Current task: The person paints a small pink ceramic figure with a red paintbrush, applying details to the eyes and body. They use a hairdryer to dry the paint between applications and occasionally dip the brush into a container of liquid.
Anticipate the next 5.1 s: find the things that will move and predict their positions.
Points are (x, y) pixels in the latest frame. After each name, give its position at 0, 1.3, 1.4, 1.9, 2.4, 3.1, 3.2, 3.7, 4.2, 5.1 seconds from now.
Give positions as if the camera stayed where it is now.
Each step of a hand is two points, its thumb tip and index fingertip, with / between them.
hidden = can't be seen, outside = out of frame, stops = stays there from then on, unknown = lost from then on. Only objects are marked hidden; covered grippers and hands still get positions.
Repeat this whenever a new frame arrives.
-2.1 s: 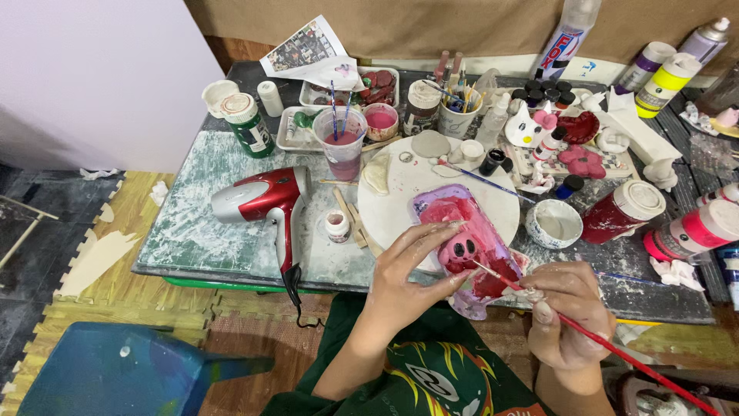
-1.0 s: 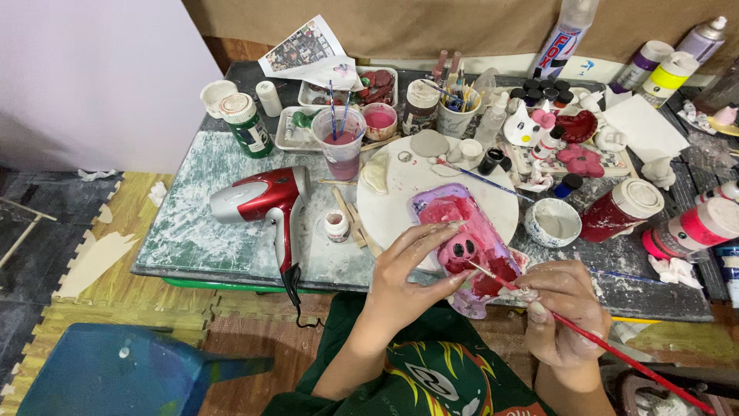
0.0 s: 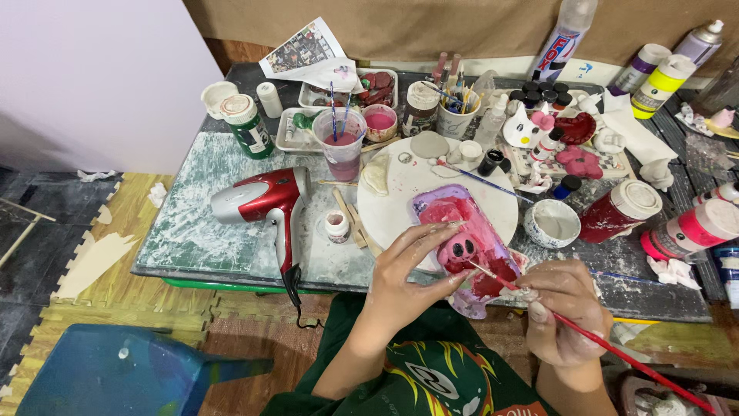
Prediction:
small pink ceramic figure: (458, 253) (458, 254) (458, 253) (458, 253) (429, 211) (404, 213) (398, 213) (347, 217) (331, 189) (358, 172)
red paintbrush: (590, 336) (586, 334) (588, 336) (592, 334) (619, 242) (558, 220) (565, 224) (398, 105) (352, 115) (362, 109)
left hand: (465, 276)/(454, 227) (467, 277)/(454, 228) (465, 278)/(454, 228) (465, 276)/(454, 228) (434, 229)/(425, 188) (409, 229)/(400, 194) (404, 230)/(392, 194) (357, 231)/(335, 200) (342, 202)/(322, 169) (366, 187)/(354, 157)
right hand: (534, 292)/(544, 292) (533, 292)/(541, 291) (532, 292)/(535, 295) (538, 297)/(545, 294) (594, 223)/(602, 228) (567, 224)/(567, 222) (571, 218)/(570, 230) (391, 113)/(397, 111) (354, 118)/(358, 110) (363, 113)/(368, 104)

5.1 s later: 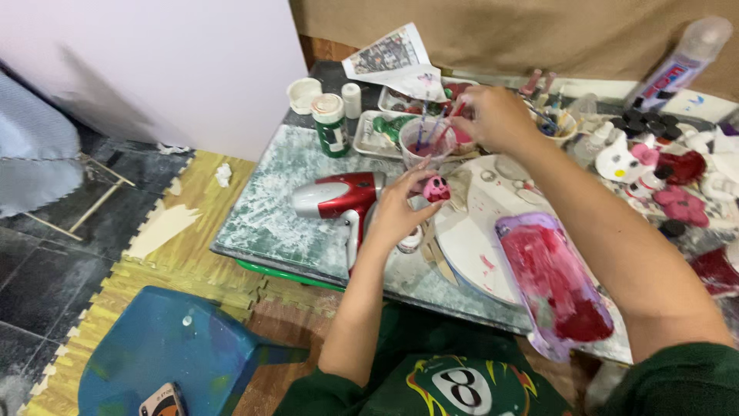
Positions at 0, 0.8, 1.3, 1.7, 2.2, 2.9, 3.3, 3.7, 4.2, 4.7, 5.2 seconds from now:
small pink ceramic figure: (435, 188) (510, 235) (488, 238) (408, 243) (394, 258) (392, 257) (418, 268) (419, 262) (459, 300) (472, 313) (465, 303)
red paintbrush: (448, 124) (624, 312) (650, 311) (700, 284) (432, 211) (469, 187) (468, 196) (498, 202) (570, 353) (546, 351) (610, 326)
small white paint jar: (410, 240) (410, 240) (410, 240) (410, 240) (410, 240) (410, 240) (405, 235) (403, 233) (444, 265) (459, 279) (453, 273)
left hand: (441, 206)/(434, 172) (518, 251)/(511, 212) (491, 255)/(483, 214) (415, 260)/(400, 225) (400, 273)/(389, 239) (399, 272)/(387, 238) (419, 285)/(418, 253) (427, 276)/(419, 244) (453, 312)/(447, 290) (463, 320)/(462, 299) (456, 318)/(455, 296)
right hand: (449, 128)/(455, 120) (631, 309)/(630, 304) (646, 305)/(647, 316) (730, 288)/(707, 294) (428, 215)/(436, 212) (474, 174)/(476, 183) (469, 189)/(469, 194) (509, 191)/(503, 196) (556, 351)/(557, 336) (517, 336)/(522, 328) (607, 310)/(600, 315)

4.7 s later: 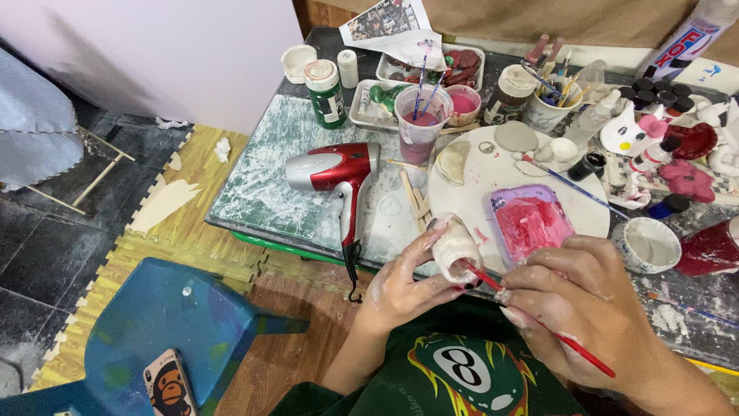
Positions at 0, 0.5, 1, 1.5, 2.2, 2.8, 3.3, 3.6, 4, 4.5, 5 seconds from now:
small pink ceramic figure: (468, 284) (461, 274) (451, 258) (447, 252) (402, 224) (430, 240) (500, 267) stops
red paintbrush: (537, 318) (604, 293) (609, 295) (573, 247) (617, 246) (648, 274) (617, 355) (623, 362) (617, 361) stops
small white paint jar: (455, 250) (449, 244) (439, 225) (433, 224) (384, 199) (377, 206) stops
left hand: (459, 291)/(458, 270) (452, 289)/(451, 267) (452, 269)/(451, 248) (448, 263)/(441, 242) (408, 236)/(397, 209) (436, 258)/(425, 219) (497, 294)/(506, 244) (505, 297)/(517, 249) (503, 295)/(513, 249) stops
right hand: (509, 304)/(513, 295) (600, 276)/(595, 282) (616, 290)/(598, 288) (585, 234)/(586, 252) (664, 237)/(642, 251) (646, 276)/(649, 280) (629, 367)/(617, 355) (631, 366)/(623, 352) (617, 360)/(617, 349) (619, 359)/(615, 351) (616, 361)/(611, 346)

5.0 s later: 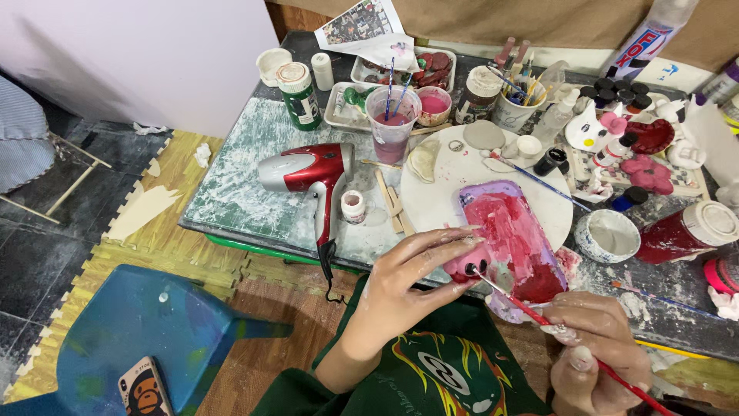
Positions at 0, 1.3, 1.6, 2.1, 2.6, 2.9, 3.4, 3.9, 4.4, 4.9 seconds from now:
small pink ceramic figure: (466, 263) (404, 249) (383, 244) (380, 197) (371, 151) (369, 160) (369, 165) (317, 179) (270, 209) (294, 208)
red paintbrush: (574, 344) (610, 271) (579, 248) (424, 102) (405, 98) (403, 101) (407, 104) (399, 91) (370, 99) (370, 99)
left hand: (469, 287)/(471, 242) (410, 267)/(401, 228) (387, 261)/(376, 225) (384, 214)/(372, 176) (379, 167)/(366, 132) (378, 173)/(365, 140) (377, 180)/(362, 145) (329, 191)/(305, 164) (282, 217)/(256, 199) (305, 217)/(283, 196)
right hand: (573, 346)/(570, 332) (624, 275)/(617, 282) (579, 243)/(570, 257) (419, 113)/(421, 104) (397, 88)/(404, 85) (401, 95)/(402, 97) (399, 95)/(405, 102) (399, 57)/(420, 40) (338, 266)/(346, 219) (349, 217)/(360, 197)

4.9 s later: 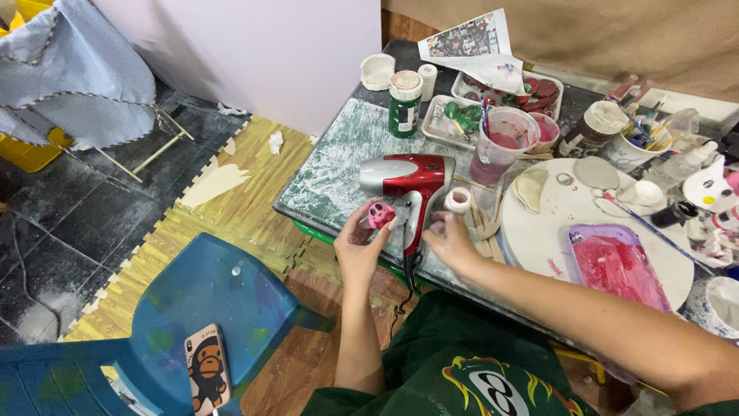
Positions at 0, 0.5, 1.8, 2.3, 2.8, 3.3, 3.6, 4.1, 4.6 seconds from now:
small pink ceramic figure: (380, 215) (356, 216) (574, 256) (573, 258) (564, 256) (585, 267) (578, 268) (572, 267) (535, 256)
red and silver hair dryer: (412, 177) (406, 172) outside outside outside outside outside outside outside
left hand: (389, 226)/(371, 201) (368, 222)/(344, 203) (576, 273)/(576, 233) (577, 279)/(584, 238) (569, 281)/(575, 234) (581, 283)/(580, 238) (585, 289)/(584, 239) (579, 286)/(574, 238) (535, 274)/(530, 233)
right hand: (424, 232)/(436, 213) (405, 198)/(407, 207) outside (714, 358)/outside (702, 357)/outside outside outside outside outside

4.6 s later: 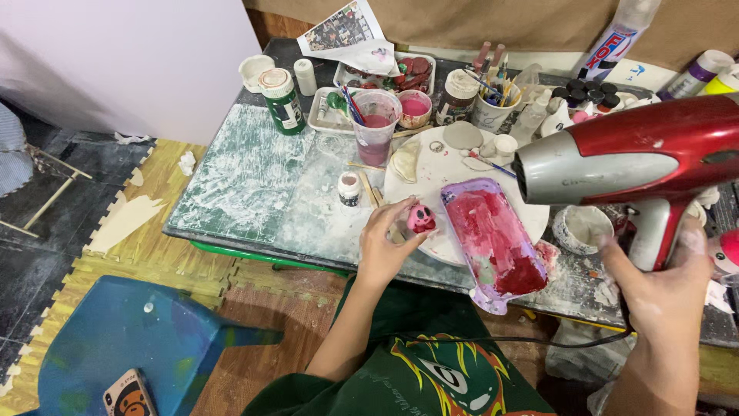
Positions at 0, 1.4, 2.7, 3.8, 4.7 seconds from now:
red and silver hair dryer: (641, 153) (470, 162) (438, 173) stops
left hand: (426, 235)/(412, 199) (468, 227)/(426, 154) (433, 226)/(403, 151) stops
right hand: (604, 241)/(639, 218) (530, 234)/(538, 169) (486, 229)/(498, 177) stops

